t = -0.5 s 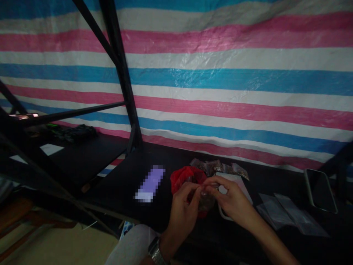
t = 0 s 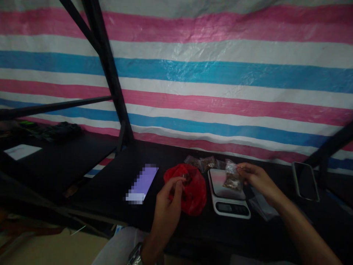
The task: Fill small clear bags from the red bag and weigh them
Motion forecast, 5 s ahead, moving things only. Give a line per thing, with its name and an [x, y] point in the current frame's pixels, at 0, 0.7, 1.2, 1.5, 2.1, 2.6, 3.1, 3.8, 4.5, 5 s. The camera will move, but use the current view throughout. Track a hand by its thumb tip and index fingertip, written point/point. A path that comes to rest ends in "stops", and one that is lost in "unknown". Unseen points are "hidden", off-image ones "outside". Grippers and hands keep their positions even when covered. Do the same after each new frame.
small clear bag with brown contents: [232, 178] [229, 182] [229, 182] [229, 182] [228, 182] [196, 192] [201, 192] [194, 181] [190, 184] [189, 190]
left hand: [181, 181]/[186, 182] [183, 181]/[185, 184] [184, 183]/[185, 185] [185, 183]/[185, 186] [190, 184]/[191, 187] [200, 186]/[194, 196] [200, 190]/[196, 200] [177, 182]/[177, 185] [183, 198]/[185, 187] [179, 200]/[182, 190]
right hand: [234, 167]/[233, 172] [250, 165]/[243, 163] [248, 165]/[241, 164] [243, 168]/[237, 167] [230, 168]/[229, 172] [196, 194]/[199, 185] [203, 185]/[209, 182] [192, 182]/[188, 181] [186, 184]/[183, 179] [186, 185]/[182, 182]

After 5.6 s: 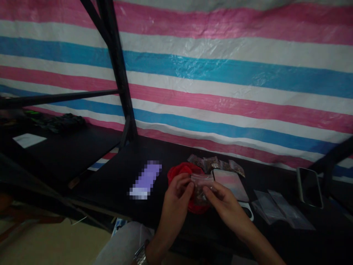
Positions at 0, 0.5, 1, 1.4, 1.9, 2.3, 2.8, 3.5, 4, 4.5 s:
small clear bag with brown contents: [201, 188] [206, 191] [207, 189] [203, 188] [204, 189] [206, 192] [205, 195] [233, 185] stops
left hand: [195, 183]/[191, 177] [210, 181]/[209, 182] [211, 179]/[212, 181] [206, 178]/[205, 181] [207, 179]/[207, 182] [209, 182]/[208, 184] [203, 184]/[202, 191] [190, 167]/[191, 172] [191, 169]/[195, 176] [191, 172]/[195, 178]
right hand: [202, 186]/[196, 187] [215, 178]/[210, 183] [214, 178]/[213, 182] [215, 179]/[212, 182] [211, 180]/[207, 182] [211, 181]/[209, 183] [204, 184]/[200, 186] [247, 171]/[246, 168] [254, 175]/[248, 174] [249, 177]/[242, 175]

